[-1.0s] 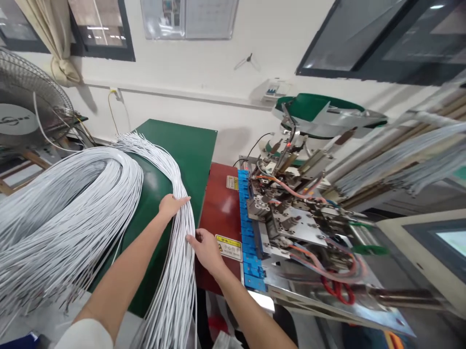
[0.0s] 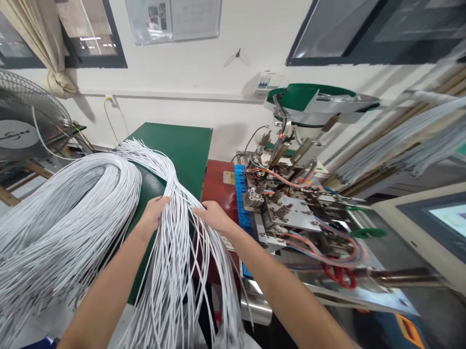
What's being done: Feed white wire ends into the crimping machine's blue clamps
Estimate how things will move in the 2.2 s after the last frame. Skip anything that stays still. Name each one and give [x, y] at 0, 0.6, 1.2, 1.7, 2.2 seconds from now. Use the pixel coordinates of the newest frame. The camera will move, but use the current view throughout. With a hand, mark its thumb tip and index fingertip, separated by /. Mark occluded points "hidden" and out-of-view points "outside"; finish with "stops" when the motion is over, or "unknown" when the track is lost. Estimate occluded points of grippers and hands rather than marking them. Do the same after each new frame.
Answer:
bundle of white wires: [175, 206] [182, 208] [202, 216] stops
left hand: [174, 199]/[173, 201] [186, 203]/[179, 197] [223, 254]/[225, 248] [252, 336]/[245, 338] [276, 289]/[279, 292]
right hand: [193, 213]/[199, 214] [226, 275]/[219, 269] [297, 319]/[281, 302] [302, 317]/[285, 305] [299, 297]/[285, 292]

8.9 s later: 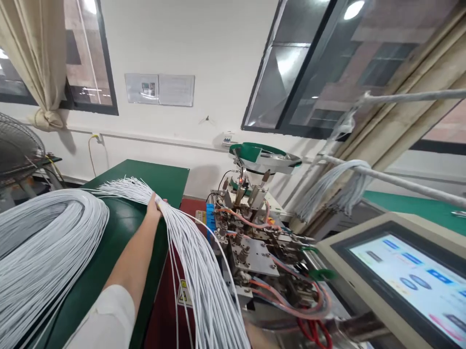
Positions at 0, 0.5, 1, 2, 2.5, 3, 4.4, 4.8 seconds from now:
bundle of white wires: [175, 221] [158, 231] [139, 242] [139, 237] [138, 247] [136, 246] [140, 239] [140, 239]

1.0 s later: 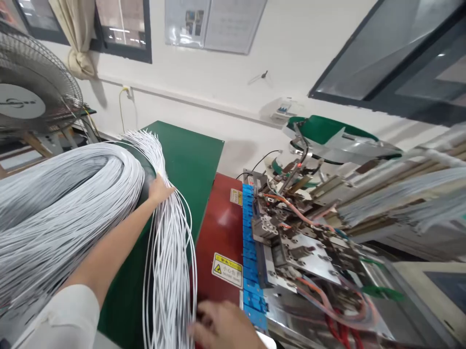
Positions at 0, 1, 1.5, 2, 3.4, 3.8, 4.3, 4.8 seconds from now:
left hand: [175, 188]/[161, 175] [165, 182]/[160, 181] [172, 197]/[161, 181] [166, 194]/[157, 180] [216, 274]/[217, 266] [207, 274]/[206, 269] [226, 310]/[237, 288] outside/[245, 336]
right hand: [190, 325]/[195, 325] [179, 195]/[179, 195] [185, 245]/[186, 249] [216, 275]/[214, 267] outside outside outside outside

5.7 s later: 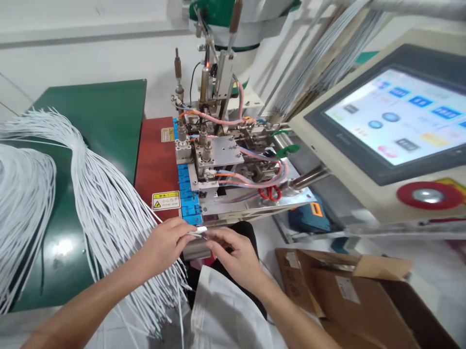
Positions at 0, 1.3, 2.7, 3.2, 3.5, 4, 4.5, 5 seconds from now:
single white wire: [192, 233] [190, 208] stops
left hand: [192, 235]/[197, 230] [193, 212]/[197, 216] [191, 213]/[195, 216] [192, 213]/[197, 211] [186, 210]/[192, 211] [184, 211]/[188, 214] stops
right hand: [210, 241]/[205, 236] [201, 207]/[199, 210] [201, 209]/[200, 213] [202, 210]/[200, 214] [206, 206]/[204, 211] [206, 209]/[204, 214] [204, 203]/[205, 213] [203, 203]/[208, 215]

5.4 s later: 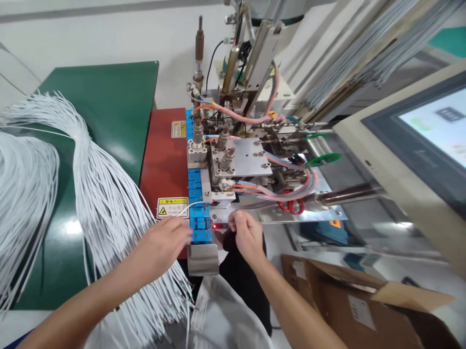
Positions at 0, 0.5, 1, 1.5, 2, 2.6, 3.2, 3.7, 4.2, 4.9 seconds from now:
single white wire: hidden [200, 245] [208, 226] [207, 225] [203, 223] [205, 238] [205, 226] [204, 225] [205, 226] [200, 221]
left hand: [189, 241]/[192, 238] [195, 243]/[196, 249] [205, 227]/[212, 224] [201, 225]/[207, 227] [200, 222]/[203, 227] [203, 236]/[206, 241] [202, 226]/[205, 229] [201, 224]/[203, 225] [200, 227]/[205, 222] [192, 220]/[196, 225]
right hand: [237, 211]/[230, 225] [238, 227]/[226, 235] [221, 222]/[216, 225] [215, 222]/[211, 225] [210, 221]/[208, 227] [213, 233]/[213, 239] [213, 223]/[211, 227] [208, 226]/[208, 234] [217, 223]/[215, 230] [217, 221]/[217, 229]

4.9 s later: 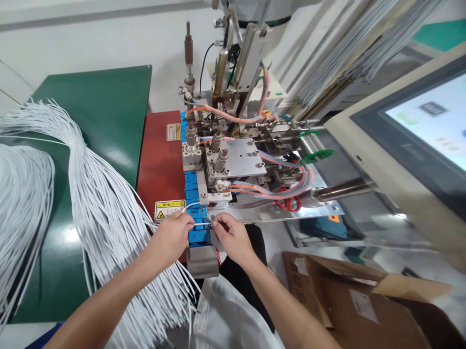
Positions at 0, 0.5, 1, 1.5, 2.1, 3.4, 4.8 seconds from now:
single white wire: [197, 224] [196, 224] [190, 206] stops
single white wire: hidden hidden hidden [203, 245] [207, 232] stops
left hand: [190, 223]/[194, 227] [189, 223]/[194, 228] [188, 227]/[192, 220] [193, 243]/[194, 246] [208, 233]/[214, 233] [205, 233]/[207, 233] [205, 233]/[207, 237]
right hand: [214, 222]/[215, 230] [213, 216]/[214, 229] [232, 211]/[227, 224] [240, 229]/[224, 235] [224, 227]/[217, 228] [215, 228]/[213, 232] [213, 230]/[211, 238]

